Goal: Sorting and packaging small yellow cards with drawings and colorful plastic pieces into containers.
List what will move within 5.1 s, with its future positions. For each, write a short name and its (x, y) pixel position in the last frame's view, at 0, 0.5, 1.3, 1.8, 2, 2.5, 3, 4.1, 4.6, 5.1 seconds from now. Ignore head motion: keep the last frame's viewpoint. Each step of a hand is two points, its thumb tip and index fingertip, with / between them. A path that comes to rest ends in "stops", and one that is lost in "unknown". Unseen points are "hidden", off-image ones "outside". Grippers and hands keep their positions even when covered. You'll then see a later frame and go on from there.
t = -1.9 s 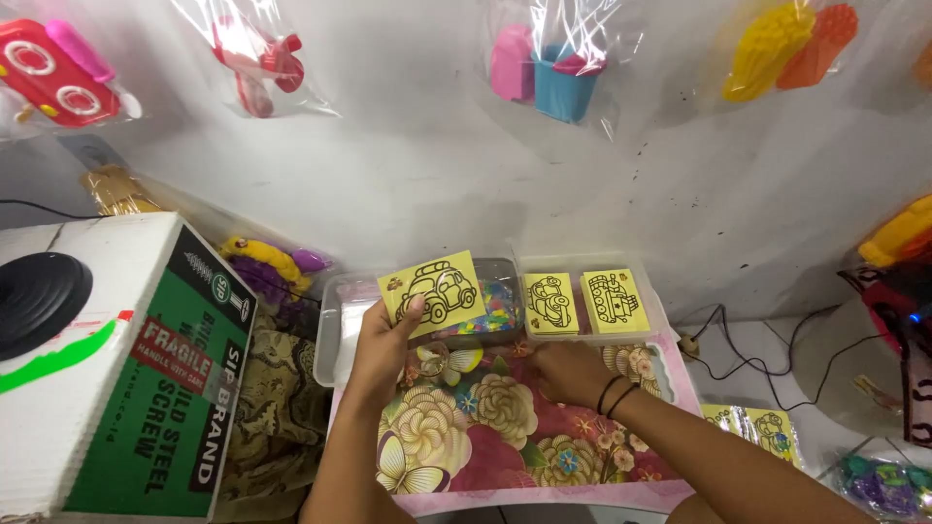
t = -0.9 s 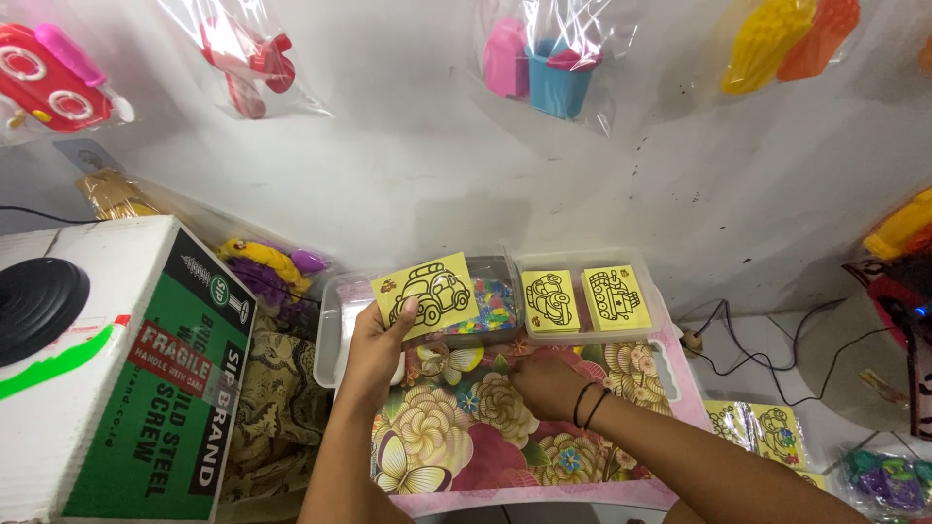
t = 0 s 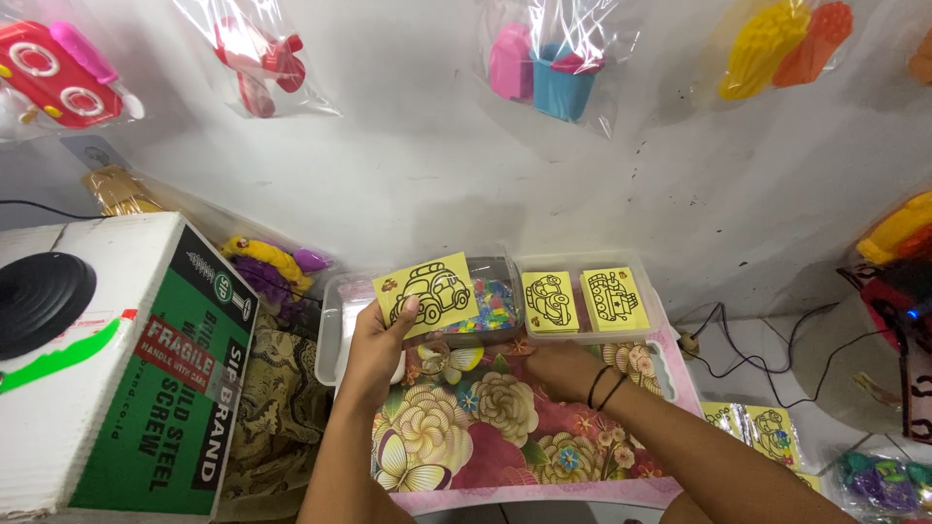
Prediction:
left hand: (414, 299)/(424, 291) (419, 300)/(429, 294) (427, 304)/(439, 297) (426, 304)/(438, 300) (431, 302)/(442, 298) (428, 304)/(438, 300) stops
right hand: (548, 385)/(542, 376) (532, 398)/(529, 385) (531, 394)/(529, 391) (533, 398)/(529, 389) (529, 398)/(526, 387) (527, 396)/(522, 383) (539, 377)/(525, 362) (530, 368)/(524, 372) (531, 379)/(526, 379) (542, 373)/(526, 371)

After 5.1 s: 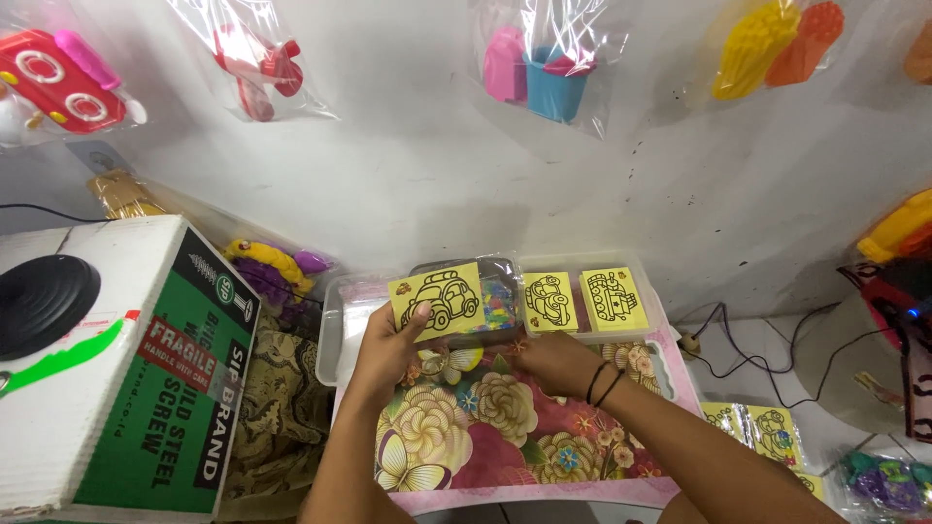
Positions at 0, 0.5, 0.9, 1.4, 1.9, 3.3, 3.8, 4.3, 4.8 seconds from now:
yellow car drawing card in clear plastic sleeve: (437, 300) (438, 300) (437, 301) (439, 301) (438, 302) (439, 303) (440, 303) (450, 305) (467, 313)
thin small stick: hidden hidden hidden hidden hidden hidden (533, 336) (566, 300) (566, 290)
left hand: (427, 305)/(436, 303) (427, 303)/(439, 302) (425, 304)/(436, 301) (429, 305)/(441, 300) (429, 306)/(442, 299) (428, 307)/(440, 302) (428, 305)/(440, 299) (440, 307)/(452, 302) (457, 309)/(467, 309)
right hand: (542, 372)/(526, 370) (540, 378)/(530, 374) (545, 378)/(540, 375) (532, 375)/(509, 358) (515, 375)/(515, 370) (525, 371)/(525, 368) (525, 351)/(528, 347) (565, 301)/(572, 298) (574, 290)/(580, 291)

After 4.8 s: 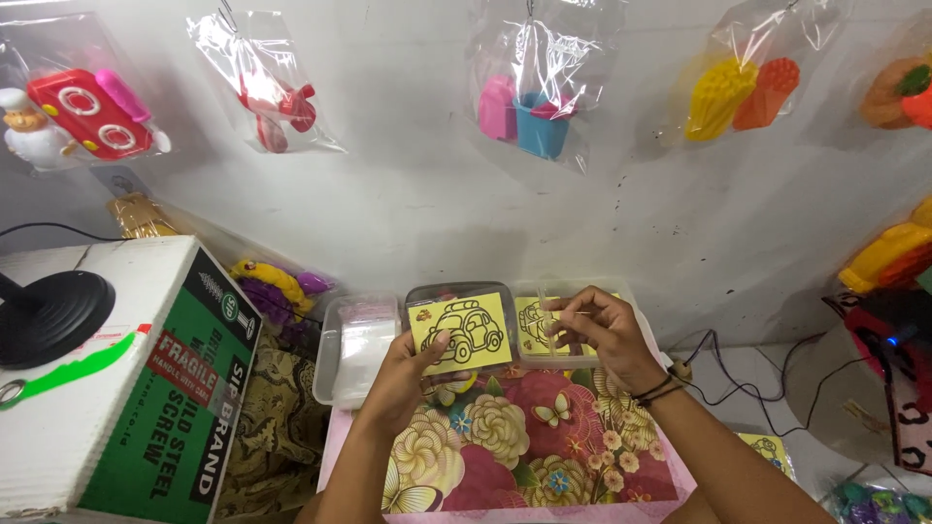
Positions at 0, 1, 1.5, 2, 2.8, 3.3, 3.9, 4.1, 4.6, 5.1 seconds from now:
yellow car drawing card in clear plastic sleeve: (460, 333) (508, 364) (500, 370) (492, 359) (493, 360) (499, 366) stops
left hand: (451, 330)/(460, 330) (498, 350)/(488, 354) (490, 348)/(487, 349) (479, 339)/(466, 342) (481, 339)/(469, 343) (490, 343)/(491, 348) (494, 346)/(495, 358) (494, 345)/(493, 356) (493, 344)/(499, 361) (493, 345)/(500, 361)
right hand: (563, 313)/(569, 313) (529, 348)/(520, 302) (522, 352)/(509, 315) (535, 341)/(523, 337) (537, 341)/(523, 327) (531, 345)/(512, 333) (525, 352)/(506, 342) stops

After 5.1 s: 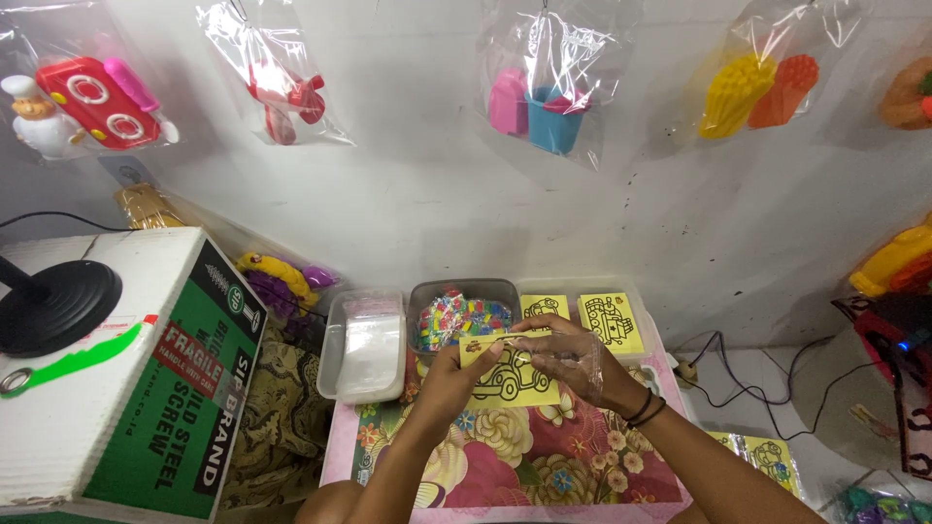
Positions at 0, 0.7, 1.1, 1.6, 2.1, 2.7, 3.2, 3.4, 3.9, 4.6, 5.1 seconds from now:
yellow car drawing card in clear plastic sleeve: (510, 370) (507, 369) (503, 370) (504, 368) (497, 359) (435, 324) (400, 311) (405, 310) (407, 310) (423, 315) (430, 316)
left hand: (501, 344)/(508, 360) (500, 344)/(505, 352) (499, 345)/(503, 356) (498, 343)/(501, 352) (488, 338)/(496, 344) (423, 310)/(422, 326) (385, 298)/(394, 307) (389, 296)/(398, 305) (393, 293)/(405, 303) (407, 293)/(418, 308) (422, 296)/(433, 308)
right hand: (536, 359)/(513, 345) (534, 359)/(513, 337) (531, 363)/(514, 335) (531, 365)/(513, 346) (574, 321)/(554, 334) (566, 319)/(561, 338) (501, 360)/(502, 342) (493, 359)/(489, 343) (488, 354)/(468, 341) (488, 356)/(479, 346) (512, 294)/(508, 278)

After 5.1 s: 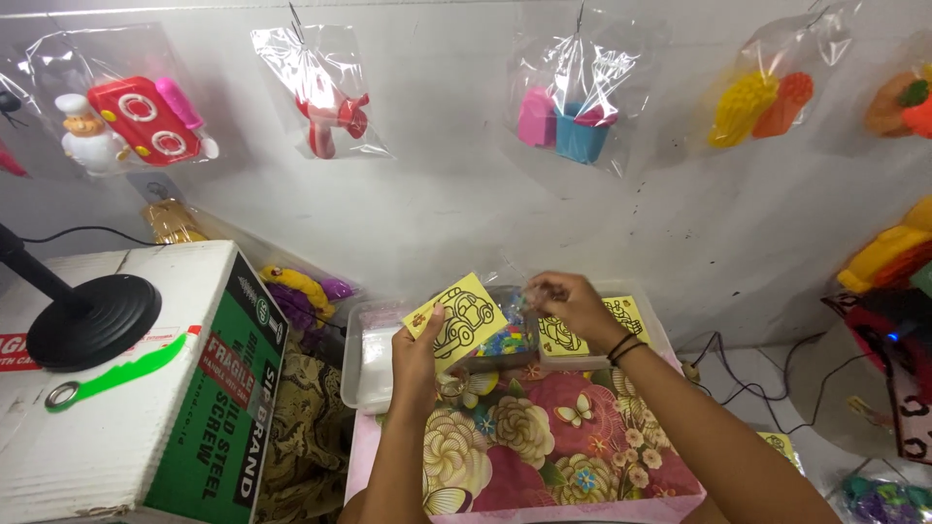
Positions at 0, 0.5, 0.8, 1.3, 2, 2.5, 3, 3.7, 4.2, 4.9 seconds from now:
yellow car drawing card in clear plastic sleeve: (454, 322) (472, 330) (477, 331) (481, 333) (532, 354) (551, 367) (571, 360) (536, 372) (539, 382) (545, 374)
small packet of colorful pieces: (520, 303) (522, 309) (505, 318) (494, 325) (532, 352) (548, 369) (571, 369) (532, 377) (529, 386) (535, 380)
left hand: (447, 302)/(455, 314) (461, 309)/(468, 320) (469, 310)/(474, 321) (476, 309)/(482, 322) (537, 331)/(527, 347) (548, 351)/(538, 366) (569, 347)/(555, 347) (536, 358)/(527, 357) (540, 363)/(529, 362) (533, 353)/(508, 337)
right hand: (528, 299)/(523, 284) (531, 307)/(530, 289) (524, 318)/(534, 296) (513, 325)/(525, 276) (557, 337)/(564, 345) (582, 358)/(599, 364) (593, 348)/(586, 346) (544, 366)/(538, 354) (543, 353)/(541, 346) (552, 367)/(559, 374)

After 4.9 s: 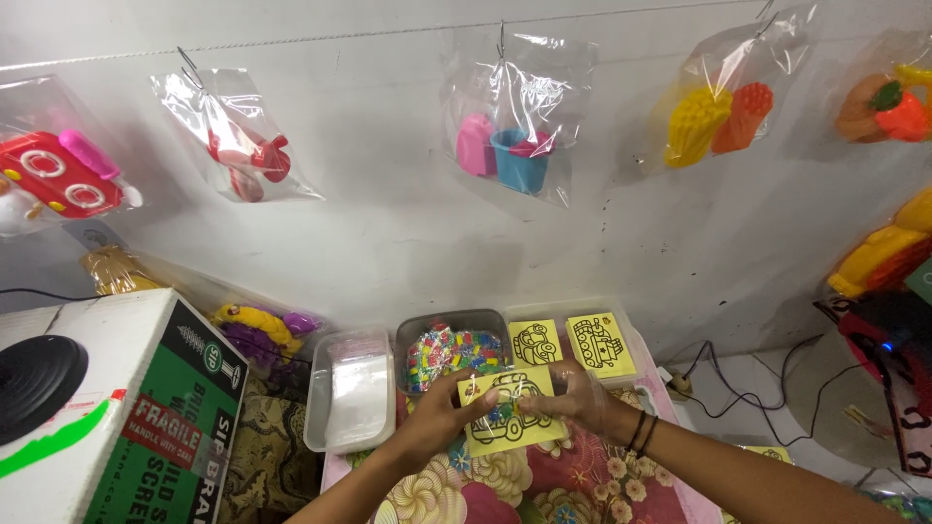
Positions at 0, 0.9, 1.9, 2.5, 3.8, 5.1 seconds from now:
yellow car drawing card in clear plastic sleeve: (513, 409) (517, 406) (520, 428) (522, 444) (520, 406) (497, 391)
small packet of colorful pieces: (502, 416) (507, 412) (504, 438) (500, 458) (505, 396) (480, 411)
left hand: (495, 390)/(476, 367) (482, 388)/(489, 376) (492, 398)/(496, 404) (516, 417)/(492, 416) (499, 405)/(503, 401) (477, 395)/(464, 392)
right hand: (519, 401)/(528, 408) (531, 403)/(539, 392) (526, 424)/(535, 385) (521, 443)/(508, 422) (521, 387)/(519, 382) (584, 319)/(571, 322)

